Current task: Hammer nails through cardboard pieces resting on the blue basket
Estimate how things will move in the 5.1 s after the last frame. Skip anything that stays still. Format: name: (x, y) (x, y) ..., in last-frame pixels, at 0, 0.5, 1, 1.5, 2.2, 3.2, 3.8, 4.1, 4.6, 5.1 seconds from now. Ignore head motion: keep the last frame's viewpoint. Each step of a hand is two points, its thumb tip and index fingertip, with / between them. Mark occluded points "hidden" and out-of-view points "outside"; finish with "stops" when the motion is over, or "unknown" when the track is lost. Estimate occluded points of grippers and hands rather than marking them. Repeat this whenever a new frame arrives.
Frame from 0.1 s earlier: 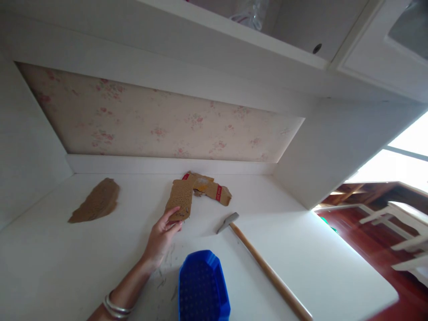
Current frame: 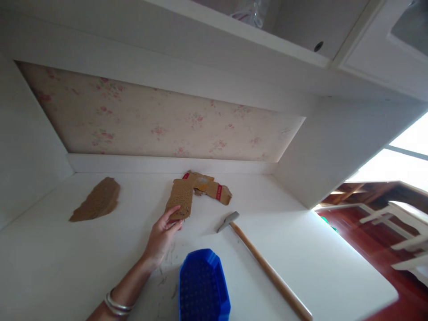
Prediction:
perforated rectangular cardboard piece: (179, 200) (179, 199) (181, 200) (187, 201) (192, 198) (189, 208) (186, 209) (187, 208) (192, 202) (189, 202)
left hand: (183, 219)/(179, 206) (182, 220)/(180, 207) (183, 221)/(181, 208) (186, 223)/(184, 206) (190, 223)/(190, 221) (195, 229)/(197, 236) (191, 227)/(191, 240) (193, 227)/(194, 236) (187, 220)/(189, 235) (184, 221)/(186, 232)

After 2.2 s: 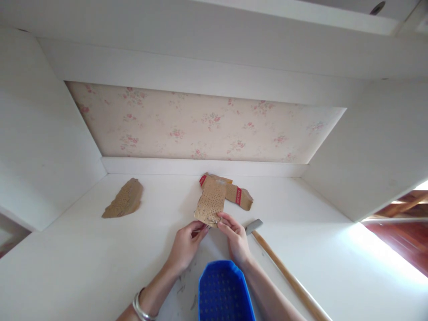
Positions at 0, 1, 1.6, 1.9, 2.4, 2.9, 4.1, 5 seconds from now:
perforated rectangular cardboard piece: (211, 202) (207, 212) (204, 213) (205, 213) (211, 206) (207, 206) (214, 207) (193, 197)
left hand: (209, 228)/(208, 226) (214, 236)/(216, 244) (210, 233)/(210, 247) (212, 234)/(213, 243) (205, 226)/(208, 241) (202, 226)/(204, 238) (205, 236)/(209, 218) (188, 216)/(183, 207)
right hand: (220, 223)/(218, 215) (214, 227)/(210, 220) (208, 232)/(206, 222) (211, 230)/(206, 223) (212, 231)/(207, 234) (209, 232)/(207, 228) (212, 232)/(204, 232) (214, 229)/(208, 229)

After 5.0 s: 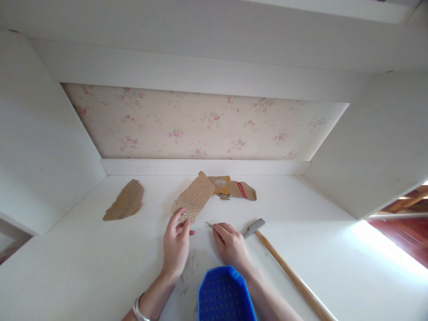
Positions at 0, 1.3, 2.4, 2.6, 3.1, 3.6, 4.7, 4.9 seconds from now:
perforated rectangular cardboard piece: (193, 198) (212, 207) (197, 198) (197, 199) (204, 201) (213, 205) (213, 215) (213, 217)
small metal clipper tool: (211, 226) (213, 230) (212, 231) (213, 235) (211, 232) (213, 233) (214, 234) hidden
left hand: (189, 218)/(184, 209) (204, 230)/(202, 214) (191, 219)/(184, 208) (192, 220)/(185, 208) (197, 222)/(189, 209) (199, 224)/(186, 205) (202, 225)/(202, 221) (202, 226)/(203, 225)
right hand: (216, 230)/(209, 231) (213, 232)/(211, 229) (215, 237)/(213, 241) (213, 237)/(211, 233) (214, 232)/(207, 229) (212, 233)/(206, 231) (215, 231)/(211, 237) (213, 232)/(208, 234)

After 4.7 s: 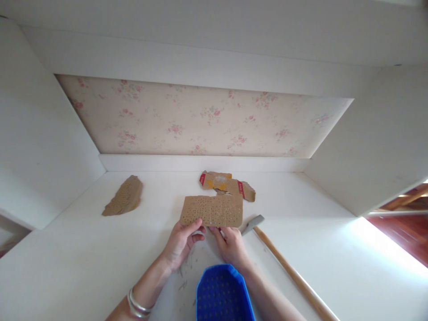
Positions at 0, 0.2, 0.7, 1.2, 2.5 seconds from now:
perforated rectangular cardboard piece: (212, 211) (212, 213) (214, 218) (214, 218) (200, 209)
left hand: (201, 220)/(201, 217) (201, 222)/(202, 221) (206, 226)/(206, 231) (205, 225)/(207, 230) (204, 220)/(204, 220)

